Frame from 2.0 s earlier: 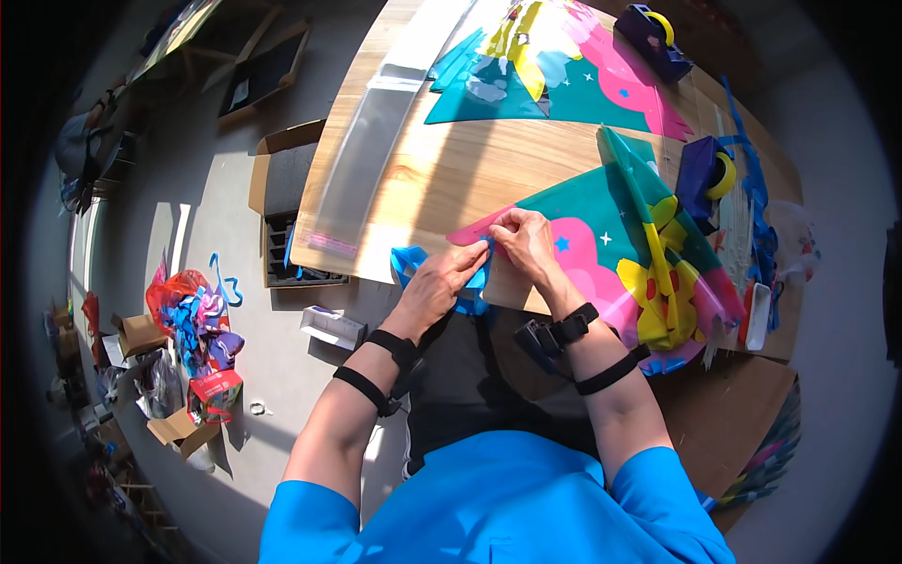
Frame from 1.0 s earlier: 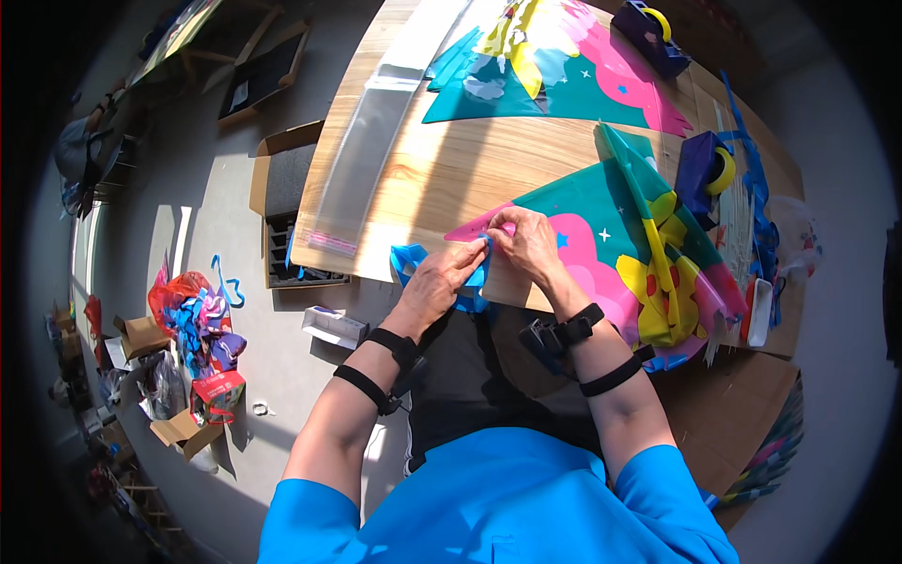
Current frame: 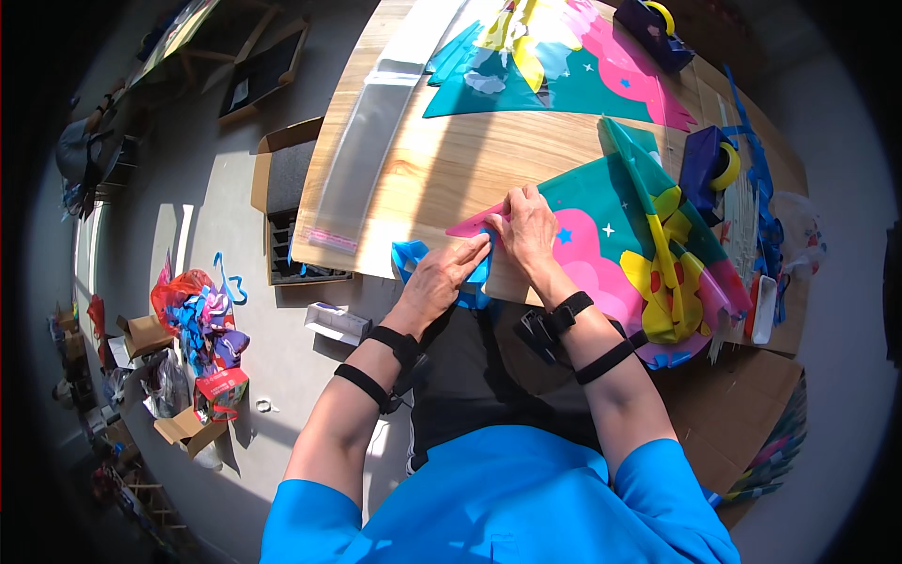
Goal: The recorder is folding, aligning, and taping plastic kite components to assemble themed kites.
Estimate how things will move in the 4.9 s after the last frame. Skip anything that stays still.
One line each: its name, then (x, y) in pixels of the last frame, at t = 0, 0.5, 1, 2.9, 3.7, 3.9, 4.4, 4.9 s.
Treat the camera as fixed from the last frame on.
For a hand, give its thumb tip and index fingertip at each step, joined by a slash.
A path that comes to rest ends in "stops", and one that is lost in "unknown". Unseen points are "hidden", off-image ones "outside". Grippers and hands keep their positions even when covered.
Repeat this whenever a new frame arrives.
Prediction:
teal and pink Pikachu kite: (638, 262) (638, 262) (638, 262) (722, 308) (658, 353) (607, 365) (600, 361) (596, 352)
long blue ribbon tail: (671, 358) (671, 358) (671, 358) hidden hidden (726, 449) (719, 431) (764, 421)
left hand: (454, 274)/(490, 247) (452, 275)/(486, 248) (416, 226)/(427, 201) (592, 230)/(576, 157) (696, 314)/(711, 222) (705, 401)/(715, 319) (604, 523)/outside (441, 436)/(489, 451)
right hand: (489, 221)/(507, 210) (493, 224)/(516, 214) (500, 239)/(513, 204) (759, 349)/(769, 344) (752, 388)/(789, 371) (653, 377)/(689, 365) (678, 372)/(690, 371) (718, 390)/(764, 368)

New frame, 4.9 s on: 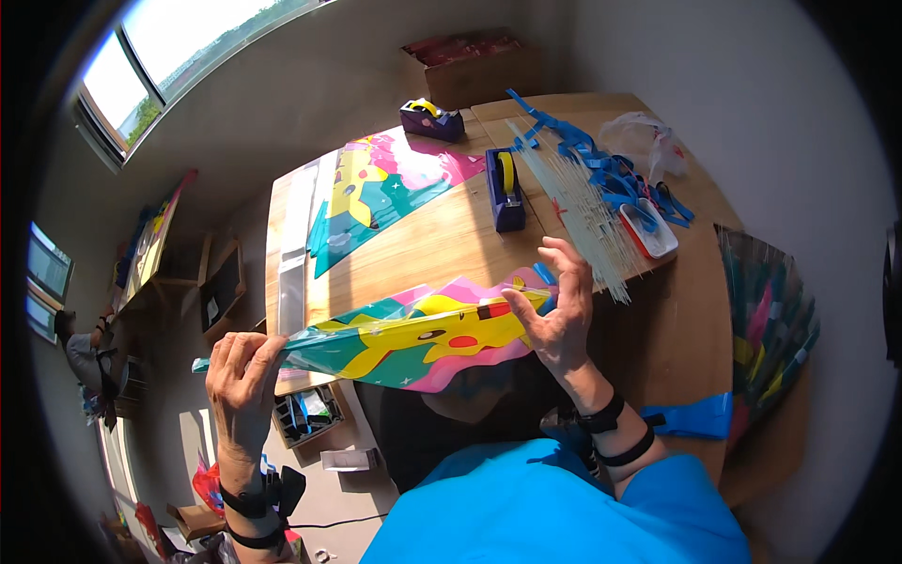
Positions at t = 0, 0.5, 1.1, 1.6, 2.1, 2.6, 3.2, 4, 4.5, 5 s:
teal and pink Pikachu kite: (409, 336) (370, 347) (370, 354) (344, 371) (345, 358) (328, 354) (333, 362) (355, 348) (471, 296) (441, 259)
long blue ribbon tail: (544, 282) (496, 308) (518, 329) (490, 346) (503, 323) (469, 329) (472, 327) (489, 306) (529, 274) (565, 244)
left hand: (276, 354)/(277, 342) (246, 352)/(245, 339) (209, 360)/(206, 350) (202, 376)/(204, 366) (180, 376)/(183, 364) (163, 372)/(165, 361) (167, 383)/(169, 373) (235, 384)/(233, 375) (387, 327)/(379, 293) (326, 249)/(328, 241)
right hand: (498, 299)/(537, 255) (492, 312)/(497, 313) (523, 310)/(531, 280) (481, 325)/(479, 307) (511, 292)/(511, 299) (469, 350)/(469, 346) (465, 313)/(464, 321) (495, 240)/(494, 239) (543, 201)/(539, 199) (578, 164)/(572, 151)

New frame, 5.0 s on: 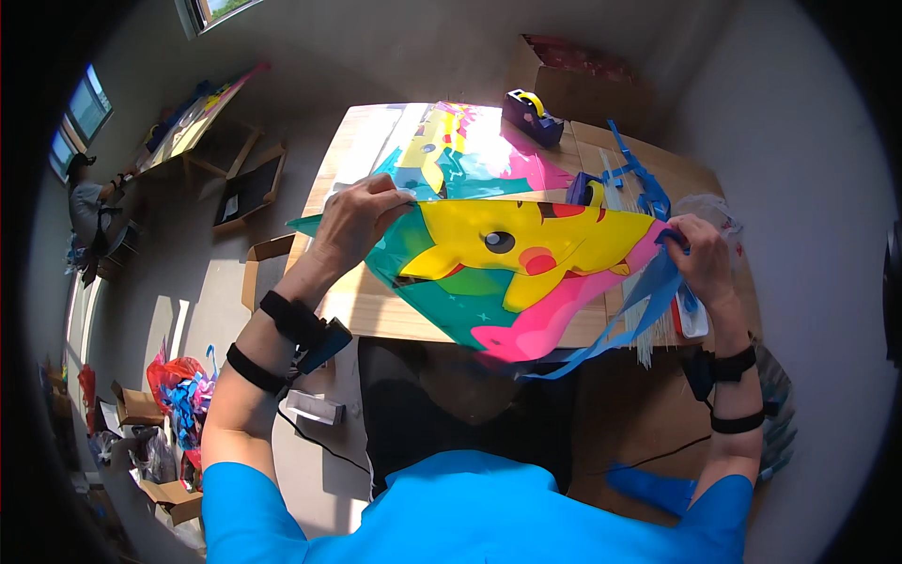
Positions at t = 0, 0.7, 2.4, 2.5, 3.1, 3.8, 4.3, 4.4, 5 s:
teal and pink Pikachu kite: (507, 261) (484, 125) (431, 271) (430, 273) (416, 282) (419, 275) stops
long blue ribbon tail: (641, 303) (618, 58) (551, 256) (550, 257) (551, 257) (551, 273) stops
left hand: (406, 206)/(411, 198) (414, 199)/(422, 184) (359, 318)/(366, 310) (359, 320)/(366, 311) (407, 359)/(388, 319) (409, 361)/(387, 323) (404, 364)/(384, 323) (403, 364)/(382, 322) (529, 355)/(534, 317)
right hand: (675, 233)/(675, 219) (553, 338)/(553, 324) (559, 292)/(550, 281) (562, 292)/(556, 282) (630, 301)/(624, 288) (584, 328)/(607, 314) (488, 356)/(498, 319) (516, 356)/(529, 321) (546, 336)/(543, 335)

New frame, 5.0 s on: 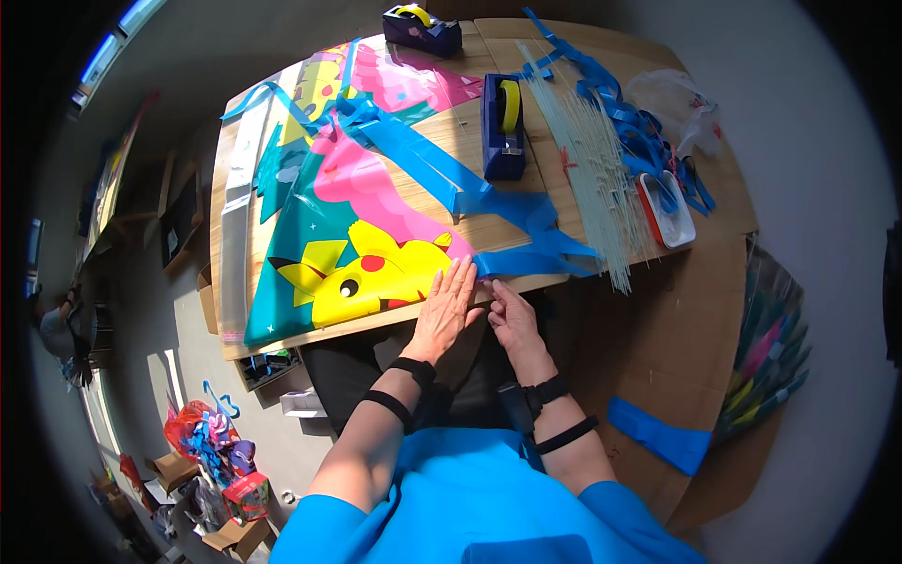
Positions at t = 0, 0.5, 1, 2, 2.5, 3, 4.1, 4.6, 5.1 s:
long blue ribbon tail: (493, 204) (496, 209) (558, 186) (599, 201) (593, 197) (582, 200) (608, 233) (608, 211) (605, 216)
left hand: (481, 308)/(474, 264) (478, 318)/(470, 268) (479, 323)/(472, 270) (471, 326)/(470, 271) unknown
right hand: (495, 281)/(493, 280) (477, 258)/(495, 232) (616, 175)/(608, 157) (572, 250)/(567, 254) (578, 212)/(575, 216) (511, 265)/(534, 248) (670, 211)/(653, 195) (621, 205)/(610, 203) (547, 239)/(566, 252)

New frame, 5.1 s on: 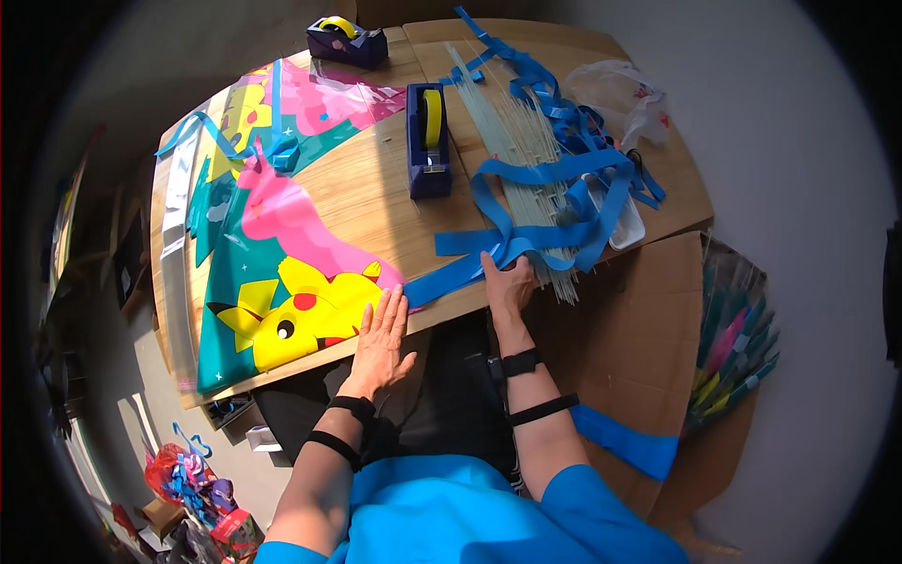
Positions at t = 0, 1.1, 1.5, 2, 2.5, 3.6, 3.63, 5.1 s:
long blue ribbon tail: (543, 226) (549, 216) (589, 214) (579, 156) (256, 329) (169, 339) (167, 342) (139, 244)
right hand: (484, 255)/(506, 265) (622, 162)/(606, 147) (729, 135)/(718, 120) (694, 2)/outside (152, 352)/(140, 343) (89, 216)/(91, 219) (82, 218)/(86, 220) unknown

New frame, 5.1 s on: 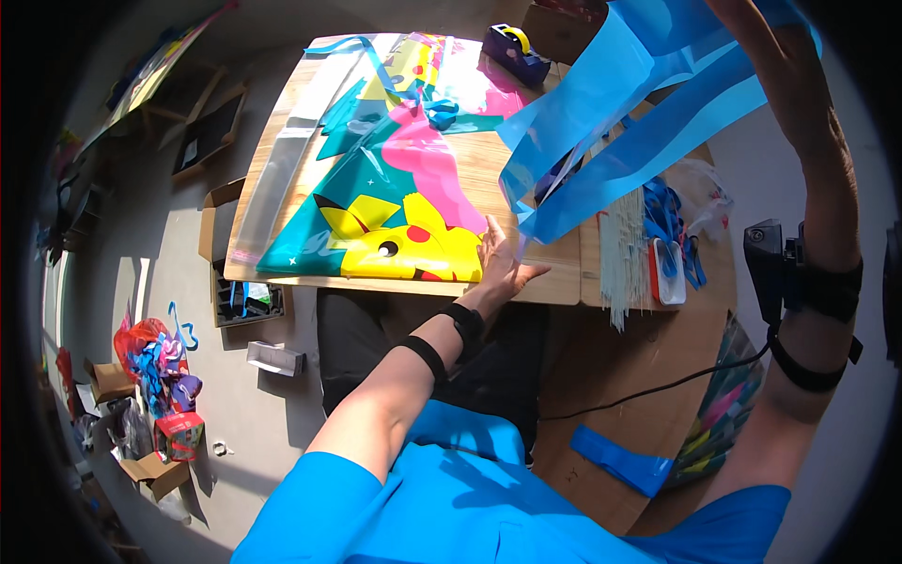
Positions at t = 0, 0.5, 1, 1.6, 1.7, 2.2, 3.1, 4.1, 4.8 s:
long blue ribbon tail: (634, 113) (668, 142) (572, 231) (528, 267) (526, 268) (522, 268) (524, 267) (534, 267) (515, 237)
left hand: (546, 267)/(490, 214) (517, 231)/(517, 230) (464, 237)/(464, 238) (469, 234)/(472, 234) (464, 237)/(467, 235) (451, 263)/(457, 239) (461, 258)/(464, 245) (430, 256)/(433, 237) (436, 247)/(439, 235)

